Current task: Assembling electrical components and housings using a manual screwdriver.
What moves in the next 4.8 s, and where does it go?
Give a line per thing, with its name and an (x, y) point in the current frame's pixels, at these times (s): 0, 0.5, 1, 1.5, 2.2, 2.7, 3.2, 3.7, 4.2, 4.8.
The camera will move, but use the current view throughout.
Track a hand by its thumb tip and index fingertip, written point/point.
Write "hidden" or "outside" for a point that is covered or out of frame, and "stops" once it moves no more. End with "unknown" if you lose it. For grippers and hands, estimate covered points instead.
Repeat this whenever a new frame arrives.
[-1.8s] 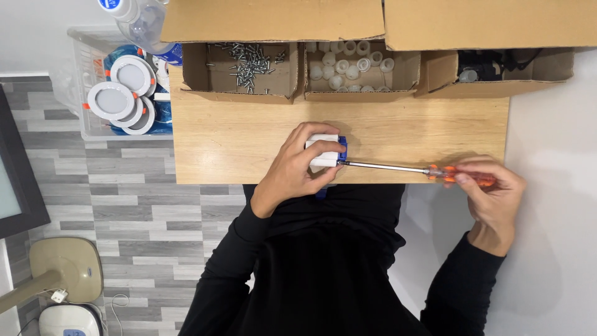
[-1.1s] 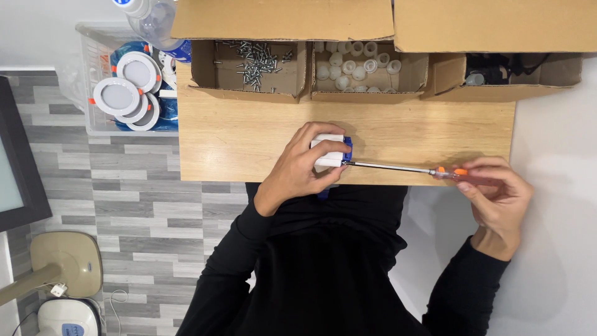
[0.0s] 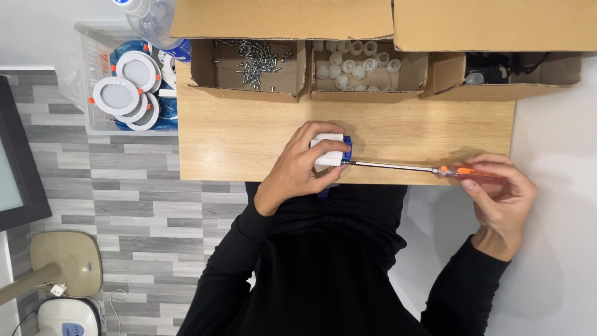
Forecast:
orange-handled screwdriver: (434, 170) (434, 174) (433, 172) (433, 173) (440, 177) (446, 175) (457, 163) (443, 168) (430, 171) (424, 170)
left hand: (347, 163)/(347, 148) (345, 165)/(348, 150) (345, 164)/(348, 148) (344, 163)/(347, 149) (347, 164)/(348, 149) (335, 146)/(326, 142) (330, 148)/(317, 130) (348, 172)/(342, 138) (333, 160)/(342, 141) (343, 167)/(342, 141)
right hand: (463, 181)/(477, 170) (461, 186)/(472, 178) (458, 184)/(472, 174) (463, 183)/(473, 177) (474, 186)/(477, 180) (482, 197)/(489, 181) (510, 181)/(511, 173) (499, 177)/(495, 172) (481, 179)/(480, 173) (465, 169)/(462, 171)

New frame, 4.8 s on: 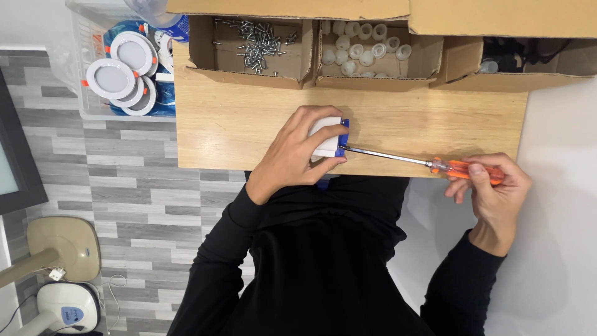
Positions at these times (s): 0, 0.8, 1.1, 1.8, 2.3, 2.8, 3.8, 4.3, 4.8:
orange-handled screwdriver: (428, 163) (427, 167) (426, 161) (425, 166) (426, 165) (427, 165) (428, 163) (431, 162) (442, 161)
left hand: (347, 158)/(347, 131) (345, 158)/(346, 133) (344, 158)/(344, 133) (343, 158)/(344, 132) (343, 158)/(344, 132) (343, 158)/(344, 132) (345, 158)/(344, 132) (338, 150)/(343, 134) (351, 150)/(347, 144)
right hand: (472, 163)/(468, 165) (455, 175)/(465, 165) (480, 156)/(458, 154) (467, 158)/(456, 163) (469, 155)/(452, 161) (475, 151)/(457, 160) (480, 161)/(463, 155) (460, 175)/(472, 168) (472, 176)/(485, 174)

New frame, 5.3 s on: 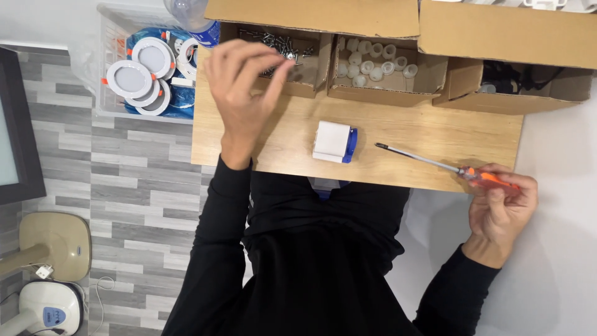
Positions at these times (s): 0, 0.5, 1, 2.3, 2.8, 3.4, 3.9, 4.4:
orange-handled screwdriver: (455, 170) (456, 176) (451, 175) (435, 183) (433, 183) (429, 182) stops
white housing with blue cap: (334, 143) (335, 141) (337, 144) (340, 153) stops
left hand: (292, 60)/(280, 56) (354, 163)/(348, 119) (355, 167)/(350, 132) (351, 168)/(358, 154) (351, 169)/(359, 154) (351, 167)/(362, 154) (350, 168)/(361, 155) (344, 168)/(363, 156)
right hand: (496, 190)/(503, 180) (512, 185)/(507, 179) (505, 184)/(501, 180) (488, 193)/(484, 185) (491, 188)/(480, 184) (485, 181)/(470, 182) (450, 202)/(464, 197) (451, 198)/(467, 190)

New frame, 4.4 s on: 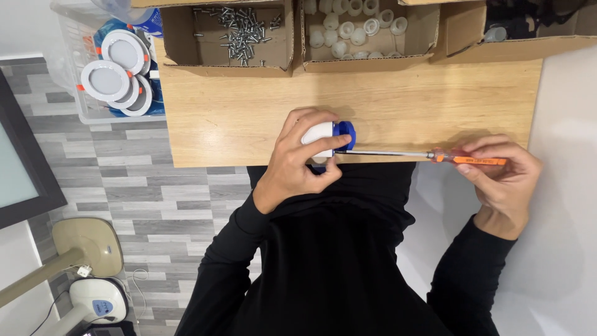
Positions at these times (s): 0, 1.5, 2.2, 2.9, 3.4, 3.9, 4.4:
orange-handled screwdriver: (428, 155) (428, 157) (429, 155) (430, 155) (433, 154) (437, 157) (447, 154)
left hand: (332, 154)/(349, 140) (333, 152)/(349, 141) (334, 154)/(350, 141) (333, 153)/(351, 140) (338, 150)/(351, 140) (341, 150)/(351, 141) (343, 140)/(343, 137)
right hand: (458, 167)/(477, 157) (467, 154)/(472, 143) (460, 164)/(477, 150) (468, 165)/(479, 158) (465, 165)/(480, 157) (481, 165)/(480, 154) (499, 165)/(496, 153)

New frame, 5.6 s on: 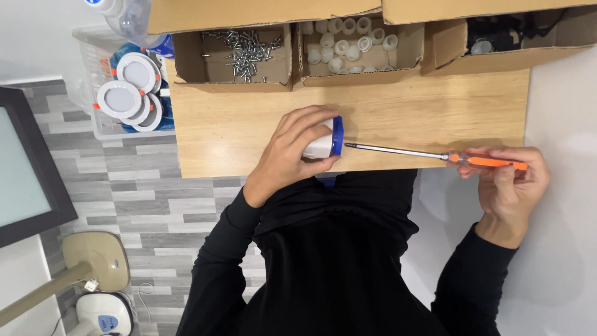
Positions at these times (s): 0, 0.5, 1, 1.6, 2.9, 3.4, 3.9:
orange-handled screwdriver: (442, 157) (431, 162) (428, 162) (424, 161) (425, 160) stops
left hand: (343, 154)/(332, 135) (336, 156)/(336, 144) (333, 156)/(342, 141) (333, 155)/(341, 141) (335, 153)/(339, 143) stops
right hand: (506, 167)/(496, 156) (491, 172)/(481, 160) (480, 153)/(466, 157) (491, 167)/(463, 142) (463, 147)/(462, 145) (473, 168)/(463, 142) (458, 168)/(480, 153)

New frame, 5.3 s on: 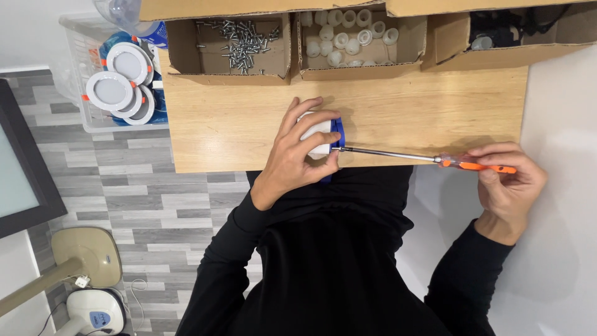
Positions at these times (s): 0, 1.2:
orange-handled screwdriver: (435, 160) (426, 116)
left hand: (339, 149)/(337, 142) (338, 157)/(349, 131)
right hand: (484, 170)/(482, 161) (458, 130)/(460, 128)

